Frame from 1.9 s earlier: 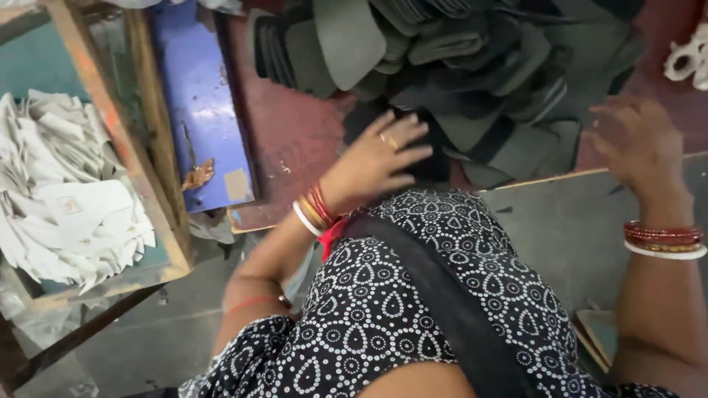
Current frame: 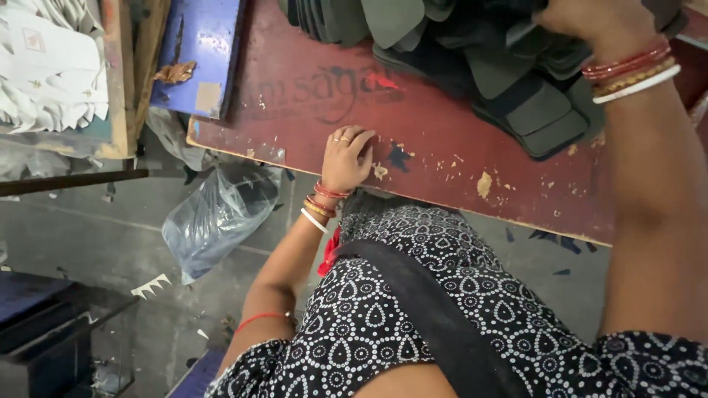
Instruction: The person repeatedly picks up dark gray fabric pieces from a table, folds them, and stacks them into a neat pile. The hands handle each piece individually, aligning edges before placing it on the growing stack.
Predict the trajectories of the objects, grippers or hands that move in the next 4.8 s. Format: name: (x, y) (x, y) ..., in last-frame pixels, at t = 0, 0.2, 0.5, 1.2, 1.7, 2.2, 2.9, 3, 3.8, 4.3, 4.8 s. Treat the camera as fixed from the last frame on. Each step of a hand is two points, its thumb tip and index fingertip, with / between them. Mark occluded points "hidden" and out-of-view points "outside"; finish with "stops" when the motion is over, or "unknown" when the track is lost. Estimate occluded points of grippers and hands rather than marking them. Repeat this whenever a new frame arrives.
stack of dark gray fabric pieces: hidden (548, 23) (569, 16) (429, 141) (410, 134) (376, 126) (337, 112) (342, 114) (362, 125) (390, 137) (391, 136)
curved black fabric piece: hidden hidden hidden hidden hidden hidden (398, 91) (407, 89) (474, 88) hidden hidden
left hand: (369, 150)/(371, 132) (370, 150)/(372, 134) (380, 149)/(374, 124) (401, 163)/(426, 97) (380, 138)/(386, 119) (369, 127)/(370, 107) (343, 139)/(342, 110) (345, 139)/(347, 115) (345, 140)/(354, 124) (358, 140)/(388, 132) (381, 151)/(394, 127)

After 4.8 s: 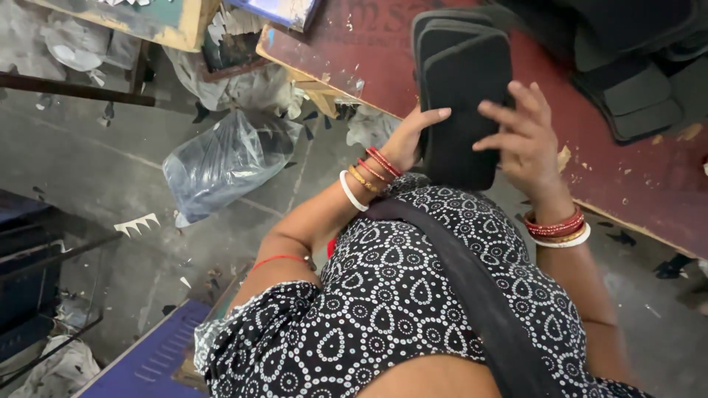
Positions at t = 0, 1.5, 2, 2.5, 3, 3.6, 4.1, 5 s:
stack of dark gray fabric pieces: (462, 99) (402, 91) (429, 96) (455, 113) (424, 80) (412, 81) (422, 91) (416, 93)
dark gray fabric piece: (467, 111) (576, 119) (576, 119) (576, 119) (576, 119) (576, 119) (576, 119) hidden
dark gray fabric piece: hidden (421, 91) (442, 104) (456, 116) (437, 81) (569, 67) (569, 111) (569, 111)
dark gray fabric piece: hidden hidden hidden hidden hidden (423, 78) (455, 85) (569, 103)
left hand: (446, 114)/(460, 93) (405, 109)/(399, 90) (423, 119)/(426, 96) (434, 123)/(410, 67) (413, 110)/(433, 101) (409, 112)/(419, 93) (425, 125)/(431, 97) (417, 120)/(423, 101)
right hand: (496, 135)/(478, 145) (509, 108)/(528, 77) (459, 109)/(479, 69) (453, 126)/(479, 84) (494, 108)/(488, 93) (554, 115)/(570, 102) (460, 105)/(479, 78) (496, 110)/(493, 104)

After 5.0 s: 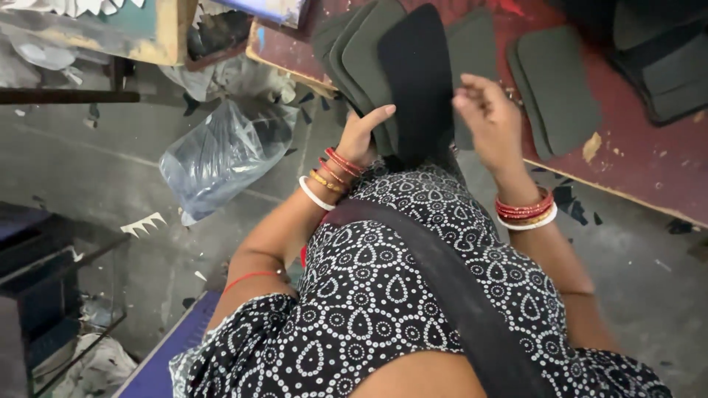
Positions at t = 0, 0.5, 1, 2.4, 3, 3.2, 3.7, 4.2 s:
stack of dark gray fabric pieces: (387, 83) (394, 81) (389, 71) (404, 75) (377, 76) (383, 83) (362, 82) (372, 85)
dark gray fabric piece: (420, 83) (581, 54) (552, 87) hidden hidden hidden hidden hidden
dark gray fabric piece: hidden (399, 78) (386, 66) (489, 52) (489, 52) (489, 52) hidden hidden
dark gray fabric piece: hidden hidden hidden (568, 77) (572, 87) (572, 87) (572, 87) (597, 119)
dark gray fabric piece: hidden hidden hidden (412, 75) (407, 65) (446, 68) (515, 71) (515, 71)
dark gray fabric piece: hidden hidden hidden hidden hidden (402, 82) (378, 81) (388, 85)
left hand: (391, 111)/(396, 90) (390, 110)/(399, 87) (393, 101)/(398, 85) (399, 102)/(404, 81) (405, 116)/(400, 93) (398, 112)/(395, 91) (373, 108)/(369, 88) (379, 110)/(374, 88)
right hand: (469, 93)/(466, 86) (574, 109)/(585, 83) (412, 104)/(422, 89) (518, 108)/(525, 87) (420, 114)/(419, 106) (470, 93)/(474, 94) (501, 97)/(510, 86) (545, 91)/(572, 66)

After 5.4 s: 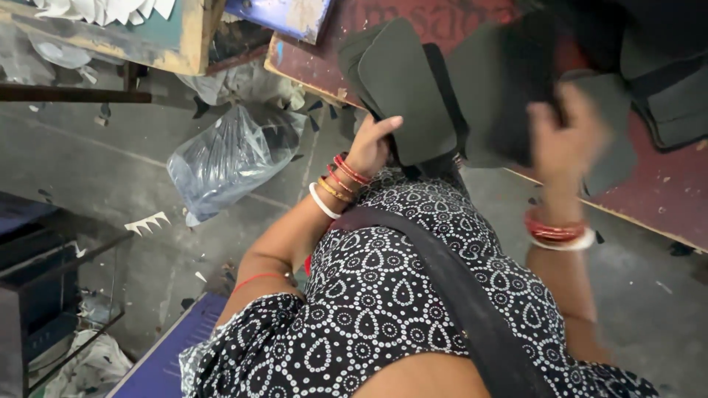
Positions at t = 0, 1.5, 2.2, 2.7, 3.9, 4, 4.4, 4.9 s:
stack of dark gray fabric pieces: (400, 94) (391, 93) (397, 90) (393, 84) (416, 92) (417, 92) (390, 96) (390, 91)
dark gray fabric piece: (525, 88) (586, 119) hidden hidden hidden hidden hidden hidden
dark gray fabric piece: (406, 91) (521, 55) hidden hidden hidden hidden hidden hidden
dark gray fabric piece: hidden (404, 101) (516, 91) (582, 124) hidden hidden hidden hidden
dark gray fabric piece: hidden hidden (411, 104) (442, 101) (483, 71) (483, 71) (483, 71) hidden
dark gray fabric piece: hidden hidden hidden hidden (539, 97) (551, 96) (599, 91) (567, 120)
left hand: (403, 123)/(404, 98) (388, 106)/(390, 86) (410, 114)/(406, 94) (412, 114)/(409, 94) (414, 113)/(418, 94) (416, 113)/(421, 92) (398, 111)/(393, 89) (379, 108)/(383, 87)
right hand: (527, 118)/(548, 95) (508, 104)/(520, 87) (533, 113)/(537, 113) (466, 123)/(487, 114) (544, 114)/(546, 114) (563, 116)/(568, 116) (593, 140)/(598, 136) (472, 108)/(508, 83)

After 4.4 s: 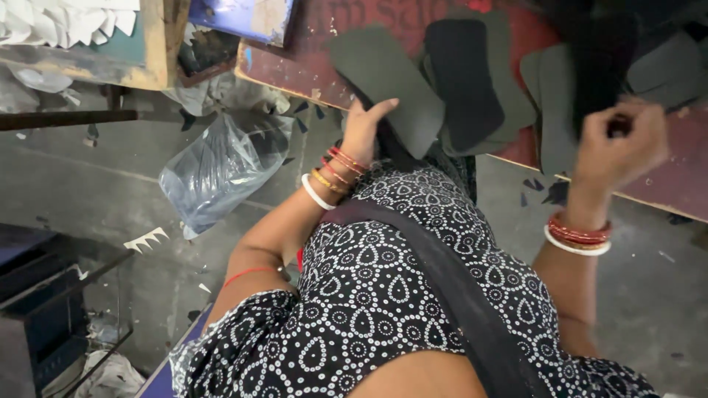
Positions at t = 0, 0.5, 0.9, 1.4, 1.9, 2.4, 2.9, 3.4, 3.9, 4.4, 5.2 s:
stack of dark gray fabric pieces: (387, 91) (387, 86) (399, 82) (408, 76) (408, 78) (402, 88) (407, 89) (407, 86) (413, 86) (399, 83) (408, 92)
dark gray fabric piece: (603, 72) (571, 104) (571, 104) (571, 104) (571, 104) (571, 104) hidden hidden hidden hidden hidden
dark gray fabric piece: (465, 83) (470, 77) (476, 57) (476, 62) (476, 62) (476, 62) hidden hidden hidden hidden hidden
dark gray fabric piece: hidden hidden hidden (417, 85) (423, 76) (639, 63) (588, 101) (588, 101) hidden hidden hidden
dark gray fabric piece: hidden hidden hidden hidden hidden (417, 89) (494, 74) (492, 84) (492, 84) hidden hidden
dark gray fabric piece: hidden hidden hidden hidden hidden hidden (414, 89) (425, 78) (568, 69) (575, 101) hidden
dark gray fabric piece: hidden hidden hidden hidden hidden hidden hidden hidden (425, 87) (463, 76) (473, 68)
left hand: (397, 105)/(390, 84) (377, 104)/(380, 82) (387, 100)/(394, 82) (406, 109)/(412, 90) (414, 115)/(414, 91) (397, 105)/(394, 83) (410, 113)/(405, 91) (405, 108)/(412, 88) (412, 111)/(412, 97) (409, 110)/(406, 86) (396, 99)/(403, 80)
right hand: (596, 122)/(601, 117) (470, 98)/(506, 70) (496, 103)/(509, 71) (429, 116)/(443, 90) (420, 118)/(433, 97) (602, 115)/(606, 112) (510, 99)/(525, 95) (420, 125)/(435, 104) (575, 119)/(580, 117) (482, 102)/(496, 97) (579, 98)/(588, 85)

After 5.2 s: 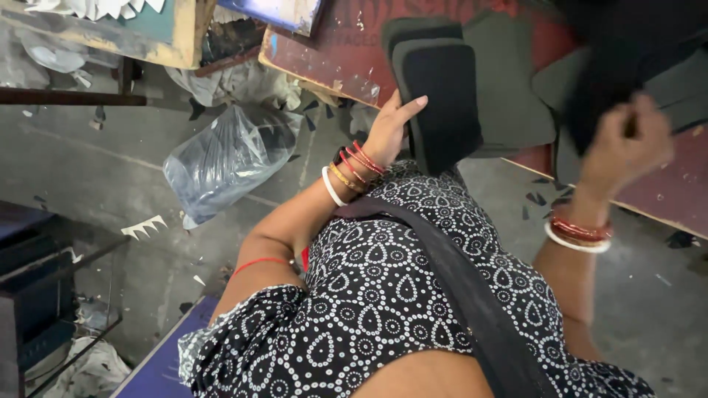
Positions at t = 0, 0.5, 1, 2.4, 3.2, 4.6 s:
stack of dark gray fabric pieces: (434, 94) (419, 85) (424, 84) (424, 94) (436, 88) (423, 81)
dark gray fabric piece: (608, 72) (595, 111) (595, 111) hidden hidden hidden
dark gray fabric piece: (445, 105) (453, 108) (505, 68) hidden hidden hidden
dark gray fabric piece: hidden hidden (434, 84) (610, 113) hidden hidden
dark gray fabric piece: hidden hidden hidden (432, 97) (609, 78) (609, 120)
left hand: (422, 100)/(429, 82) (430, 103)/(429, 84) (412, 104)/(426, 82) (408, 110)/(415, 84) (427, 109)/(432, 87) (436, 120)/(439, 95)
right hand: (608, 111)/(618, 99) (475, 116)/(493, 104) (443, 120)/(464, 101) (505, 114)/(518, 97) (611, 116)/(622, 99) (460, 128)/(468, 113)

